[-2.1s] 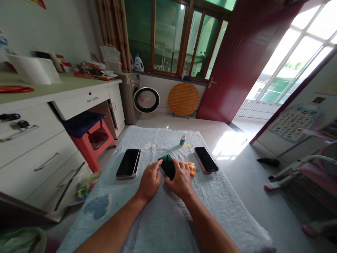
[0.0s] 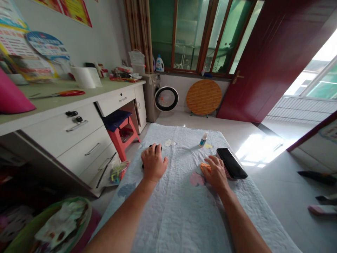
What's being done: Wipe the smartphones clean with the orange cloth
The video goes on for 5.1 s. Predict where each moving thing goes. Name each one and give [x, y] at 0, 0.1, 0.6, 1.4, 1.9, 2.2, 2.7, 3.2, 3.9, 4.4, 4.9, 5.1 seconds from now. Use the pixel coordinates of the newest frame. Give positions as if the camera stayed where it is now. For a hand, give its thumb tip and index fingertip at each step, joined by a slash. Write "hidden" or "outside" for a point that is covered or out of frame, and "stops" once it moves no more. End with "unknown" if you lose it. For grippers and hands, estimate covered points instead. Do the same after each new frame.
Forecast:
black smartphone: [152, 155] [152, 155] [153, 156] [163, 152] [182, 169] [182, 170] [185, 174] stops
orange cloth: [206, 169] [206, 169] [205, 168] [206, 168] [206, 170] [206, 169] [203, 166] [190, 167] [190, 168] [187, 160] [184, 159] [191, 160]
left hand: [165, 156]/[161, 146] [161, 155]/[153, 145] [157, 157]/[149, 150] [166, 157]/[158, 143] [184, 175]/[180, 159] [184, 178]/[179, 164] [182, 191]/[183, 172] [187, 190]/[184, 172] stops
right hand: [204, 166]/[204, 160] [204, 165]/[203, 161] [202, 169]/[201, 162] [205, 172]/[203, 161] [206, 177]/[201, 169] [205, 169]/[202, 170] [201, 165]/[201, 166] [190, 170]/[187, 173] [190, 170]/[186, 171] [188, 161]/[184, 163] [185, 160]/[182, 162] [192, 161]/[188, 162]

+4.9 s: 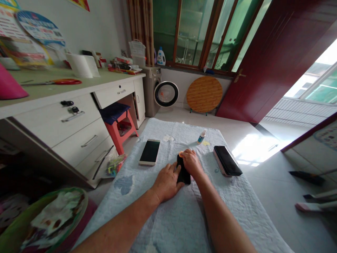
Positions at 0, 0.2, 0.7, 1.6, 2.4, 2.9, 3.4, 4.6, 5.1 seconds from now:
orange cloth: [182, 155] [188, 156] [189, 157] [190, 159] [193, 180] [187, 165] [183, 153] [190, 165] [186, 180]
right hand: [183, 156]/[179, 157] [190, 157]/[185, 157] [180, 154]/[178, 155] [192, 158]/[189, 160] [193, 179]/[190, 183] [190, 166]/[185, 168] [185, 153]/[182, 154] [191, 166]/[189, 166] [189, 183]/[185, 185]

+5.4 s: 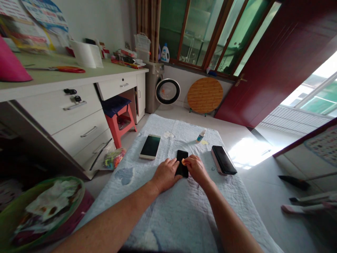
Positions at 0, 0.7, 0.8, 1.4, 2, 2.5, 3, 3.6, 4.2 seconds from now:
orange cloth: [184, 162] [177, 150] [177, 152] hidden hidden hidden [187, 150] [184, 152] [184, 172]
right hand: [187, 163]/[182, 164] [180, 151]/[176, 152] [179, 152]/[176, 154] [178, 152]/[176, 155] [177, 162]/[175, 164] [178, 150]/[176, 153] [189, 151]/[186, 153] [184, 153]/[180, 154] [184, 176]/[179, 178]

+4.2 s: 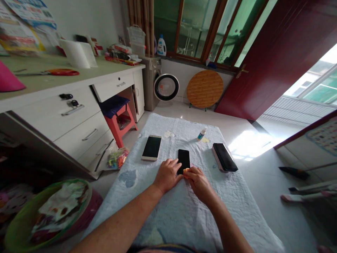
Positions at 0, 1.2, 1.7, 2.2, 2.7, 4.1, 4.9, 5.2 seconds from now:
orange cloth: [186, 172] [180, 158] [184, 171] [185, 170] [191, 159] [182, 158] hidden hidden
left hand: [184, 176]/[182, 164] [184, 174]/[179, 153] [185, 175]/[183, 163] [183, 175]/[183, 164] [183, 175]/[183, 164] [181, 174]/[180, 152] [180, 173]/[181, 153] [182, 174]/[182, 157]
right hand: [187, 176]/[182, 178] [178, 164]/[174, 164] [187, 173]/[180, 175] [188, 174]/[181, 175] [191, 160]/[187, 161] [184, 160]/[180, 162] [180, 172]/[177, 173] [179, 166]/[176, 167]

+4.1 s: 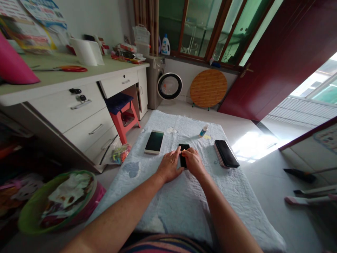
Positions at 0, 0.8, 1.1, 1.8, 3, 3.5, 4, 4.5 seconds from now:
orange cloth: [184, 153] hidden hidden [184, 166] [186, 169] [197, 168] [195, 168] [187, 164]
left hand: [182, 168]/[182, 147] [181, 167]/[183, 148] [183, 168]/[183, 151] [177, 162]/[184, 154] [184, 165]/[184, 154] [184, 165]/[183, 154] [185, 168]/[184, 154] [183, 168]/[184, 154]
right hand: [185, 155]/[181, 156] [181, 166]/[178, 167] [180, 160]/[177, 161] [187, 170]/[182, 174] [188, 172]/[182, 174] [199, 169]/[193, 170] [196, 169]/[191, 170] [188, 169]/[182, 167]

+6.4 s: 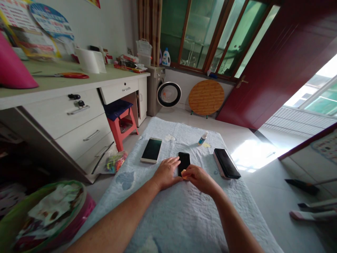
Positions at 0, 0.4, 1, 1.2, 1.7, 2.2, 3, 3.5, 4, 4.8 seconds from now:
orange cloth: [184, 173] [185, 154] [179, 167] [181, 172] [186, 161] [188, 155] [191, 173] [192, 180] [193, 174] [197, 172]
left hand: [184, 179]/[182, 162] [183, 180]/[183, 162] [181, 179]/[179, 156] [184, 179]/[181, 162] [184, 180]/[182, 162] [183, 180]/[182, 163] [181, 179]/[182, 163] [181, 179]/[182, 163] [182, 179]/[181, 162] [187, 178]/[184, 163]
right hand: [187, 176]/[182, 179] [187, 154]/[183, 155] [181, 169]/[176, 173] [184, 177]/[177, 180] [187, 162]/[182, 163] [188, 155]/[185, 154] [192, 176]/[188, 178] [194, 182]/[189, 182] [193, 173]/[190, 171] [198, 168]/[194, 166]

